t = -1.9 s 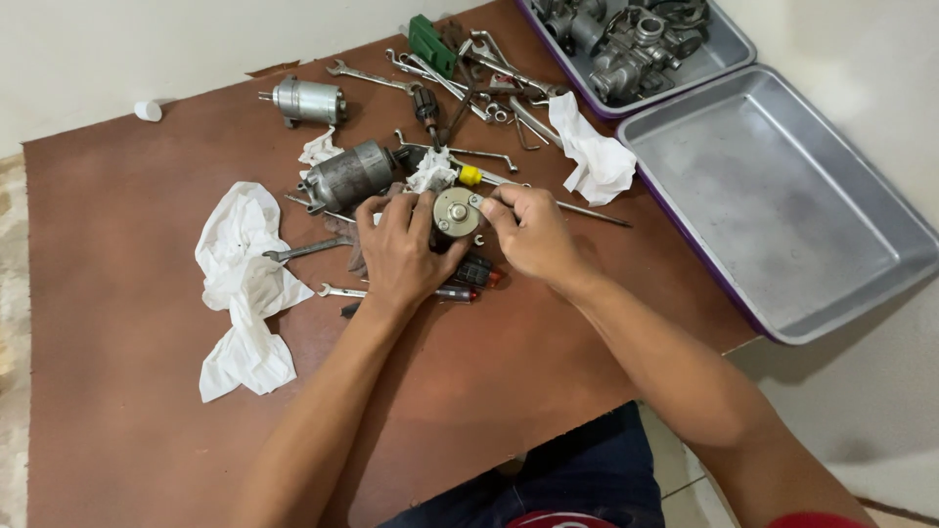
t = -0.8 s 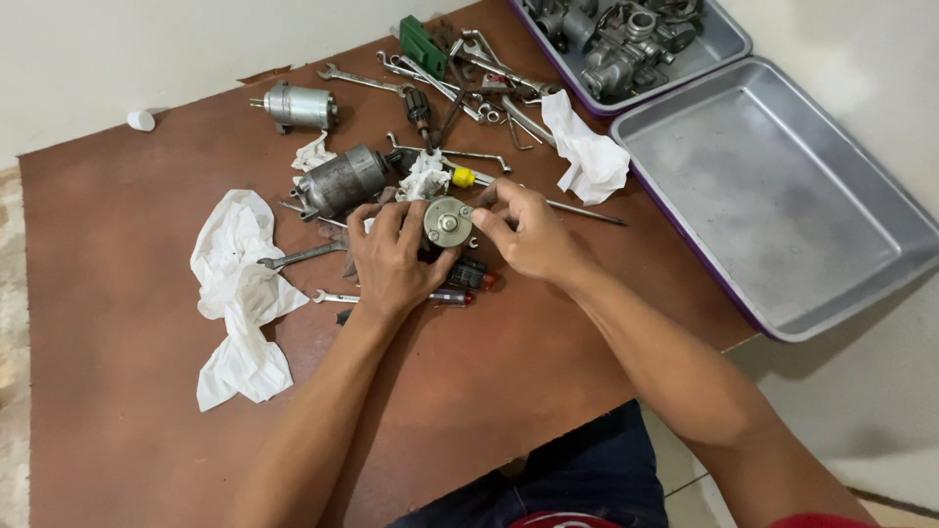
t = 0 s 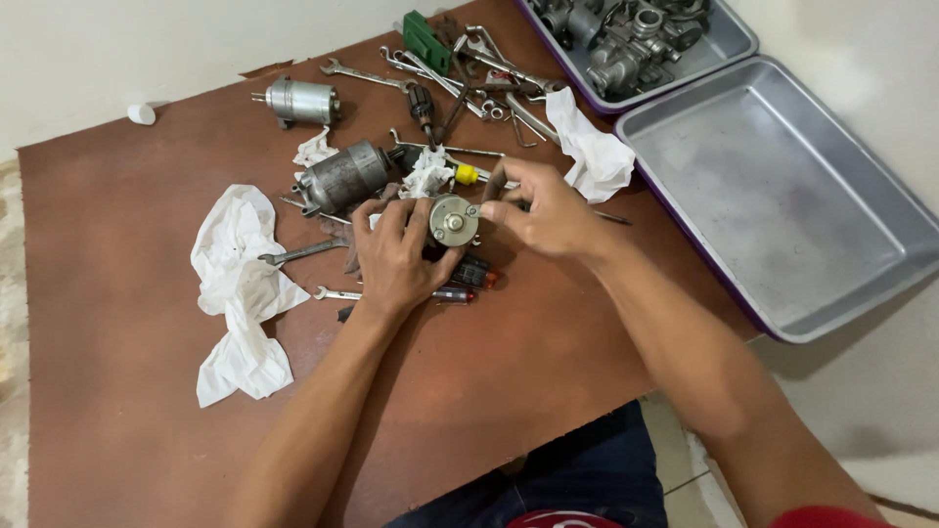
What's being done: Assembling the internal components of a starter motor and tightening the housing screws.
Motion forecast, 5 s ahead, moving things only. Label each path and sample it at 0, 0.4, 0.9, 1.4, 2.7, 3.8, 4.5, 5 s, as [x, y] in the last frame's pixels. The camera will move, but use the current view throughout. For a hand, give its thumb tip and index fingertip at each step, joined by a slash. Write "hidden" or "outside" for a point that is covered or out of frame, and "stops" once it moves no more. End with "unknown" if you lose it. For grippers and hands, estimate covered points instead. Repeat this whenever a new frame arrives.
starter motor with round silver end cap: [453, 221] [455, 227] [452, 231] [452, 233] [451, 247] [451, 245] [455, 239] [456, 236]
flat grey ring spanner: [494, 205] [490, 196] [493, 209] [493, 211] [485, 247] [473, 253] [472, 252] [474, 246]
left hand: [462, 232]/[433, 197] [460, 234]/[435, 199] [463, 236]/[434, 202] [463, 237]/[436, 201] [477, 253]/[446, 216] [477, 256]/[442, 216] [477, 256]/[441, 213] [476, 250]/[439, 206]
right hand: [488, 212]/[484, 198] [483, 199]/[475, 198] [482, 212]/[482, 208] [481, 216]/[487, 213] [482, 243]/[493, 260] [471, 244]/[472, 271] [474, 243]/[469, 267] [475, 242]/[466, 263]

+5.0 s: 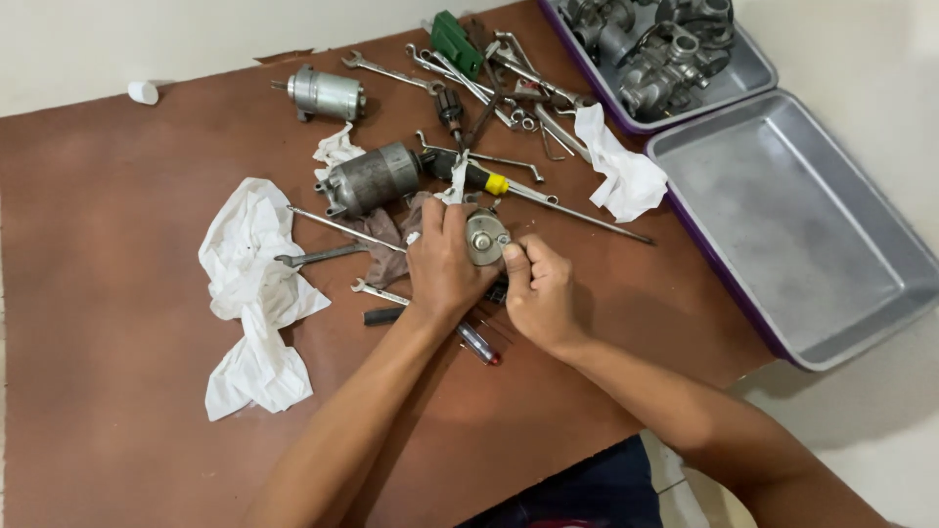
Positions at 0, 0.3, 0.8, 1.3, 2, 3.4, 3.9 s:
flat grey ring spanner: [511, 251] [517, 252] [527, 260] [524, 261] [526, 256] [565, 256] [551, 247]
right hand: [512, 247]/[501, 268] [519, 248]/[507, 270] [528, 260]/[513, 274] [519, 259]/[508, 277] [525, 261]/[511, 271] [595, 243]/[576, 273] [539, 241]/[548, 269]

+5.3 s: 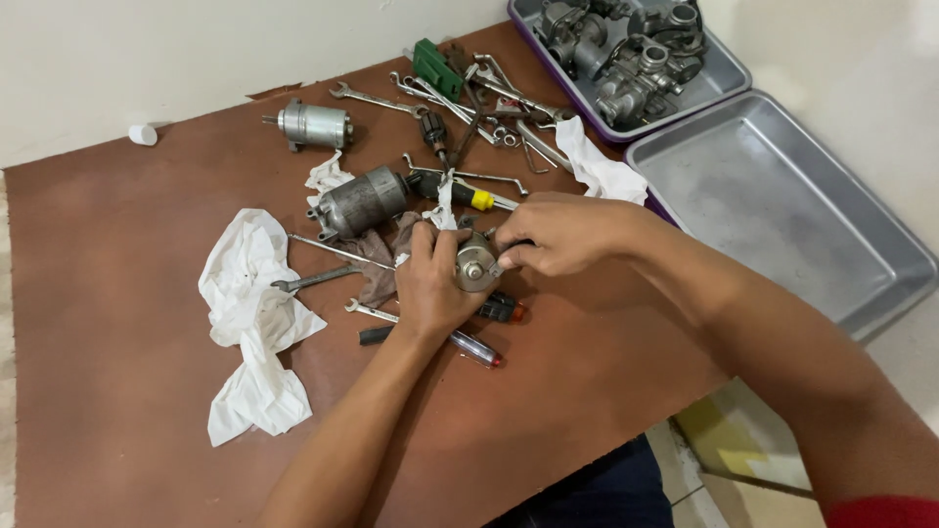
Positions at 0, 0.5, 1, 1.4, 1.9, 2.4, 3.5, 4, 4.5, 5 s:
flat grey ring spanner: [511, 255] [502, 265] [504, 267] [504, 268] [504, 264] [522, 244] [524, 235] [491, 225] [463, 229] [457, 243]
left hand: [495, 269]/[467, 233] [493, 277]/[465, 236] [491, 275]/[464, 236] [492, 274]/[464, 234] [488, 263]/[457, 229] [487, 251]/[451, 223] [495, 254]/[468, 215] [504, 271]/[483, 232] [502, 273]/[478, 247] [506, 274]/[474, 255]
right hand: [505, 261]/[537, 263] [498, 266]/[540, 271] [502, 264]/[516, 281] [501, 264]/[507, 282] [499, 257]/[503, 277] [518, 243]/[508, 249] [519, 237]/[508, 234] [490, 237]/[515, 236] [477, 243]/[484, 238] [472, 257]/[471, 250]

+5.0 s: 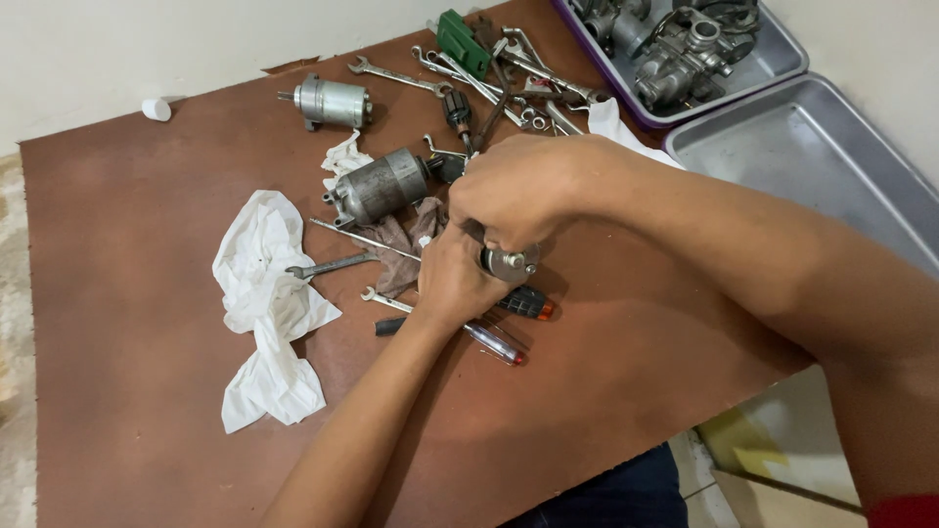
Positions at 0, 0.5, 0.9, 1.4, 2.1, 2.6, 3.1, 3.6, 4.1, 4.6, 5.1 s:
flat grey ring spanner: [477, 233] [474, 233] [474, 234] [478, 238] [484, 243] [503, 240] [489, 238] [485, 240] [499, 220] [503, 222] [507, 217]
left hand: [526, 267]/[493, 246] [521, 268]/[493, 252] [524, 273]/[493, 251] [525, 268]/[500, 252] [527, 268]/[501, 249] [525, 296]/[511, 262] [520, 292]/[512, 245] [520, 291]/[520, 241] [517, 288]/[512, 237] [516, 284]/[515, 241] [520, 287]/[513, 248]
right hand: [493, 248]/[492, 241] [494, 241]/[489, 235] [501, 233]/[493, 236] [494, 250]/[488, 240] [505, 246]/[502, 242] [513, 252]/[502, 218] [529, 285]/[509, 204] [498, 241]/[513, 213] [506, 228]/[493, 219] [526, 218]/[505, 215] [518, 231]/[504, 224]

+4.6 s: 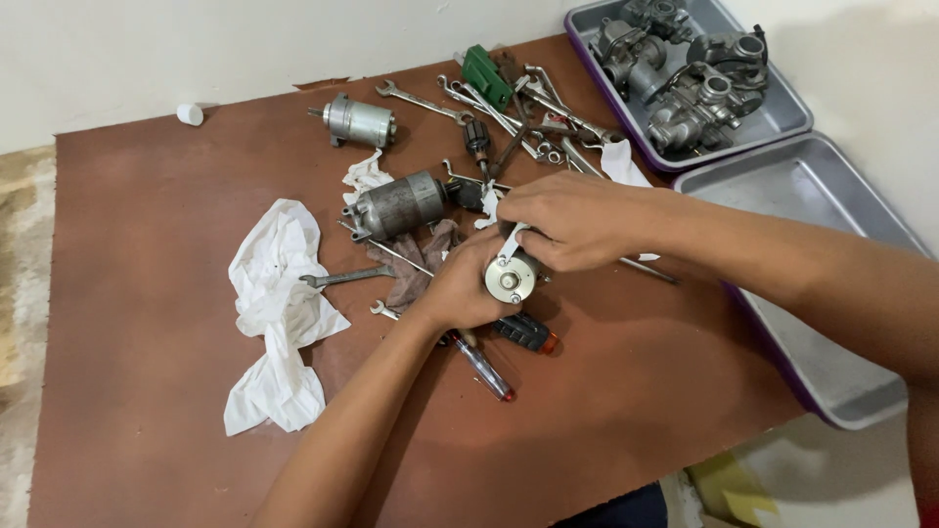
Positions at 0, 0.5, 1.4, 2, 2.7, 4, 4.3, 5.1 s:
flat grey ring spanner: [512, 241] [516, 236] [524, 254] [539, 257] [543, 250] [523, 241] [525, 240] [552, 253]
left hand: [520, 301]/[522, 260] [523, 305]/[519, 266] [529, 301]/[529, 250] stops
right hand: [534, 238]/[514, 234] [526, 250]/[512, 243] [524, 262]/[527, 265] [550, 259]/[545, 274] [552, 249]/[554, 253] [524, 258]/[548, 256] [527, 257]/[546, 258] [558, 254]/[569, 266]

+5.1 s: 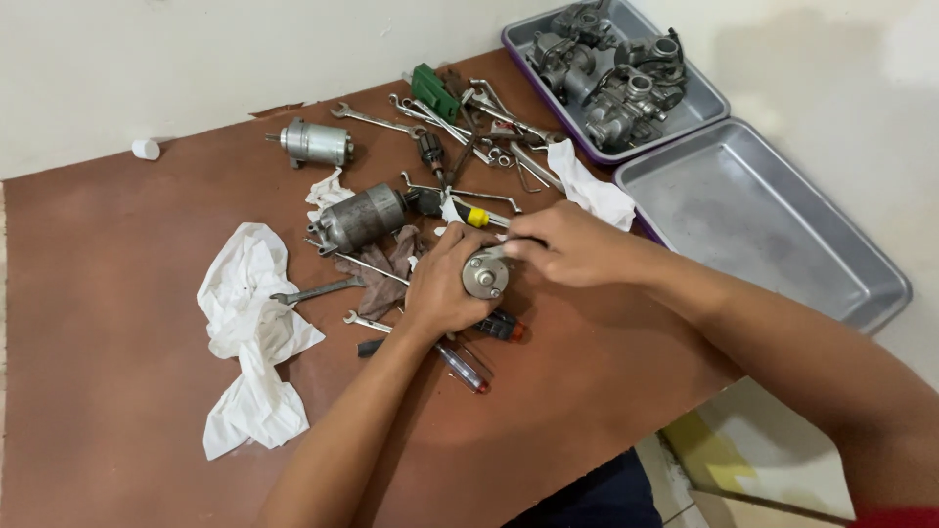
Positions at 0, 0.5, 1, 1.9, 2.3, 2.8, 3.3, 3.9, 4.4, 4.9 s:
starter motor with round silver end cap: [486, 274] [490, 272] [487, 272] [490, 268] [484, 264] [446, 237] [436, 228] [445, 237] stops
flat grey ring spanner: [511, 245] [522, 279] [521, 284] [511, 303] [531, 304] [537, 281] [536, 276] stops
small chrome open-end wrench: hidden hidden hidden hidden hidden [485, 270] [485, 270] [514, 242] stops
left hand: [502, 296]/[498, 245] [504, 294]/[503, 245] [501, 292]/[501, 244] [491, 294]/[503, 242] [501, 285]/[496, 235] [487, 250]/[456, 223] [489, 229]/[447, 220] [494, 242]/[452, 219] stops
right hand: [515, 245]/[527, 256] [528, 279]/[548, 290] [521, 284]/[535, 298] [510, 303]/[510, 321] [523, 298]/[521, 316] [537, 282]/[541, 277] [514, 272]/[513, 261] [524, 243]/[520, 223] [533, 234]/[533, 213] [517, 247]/[518, 225]

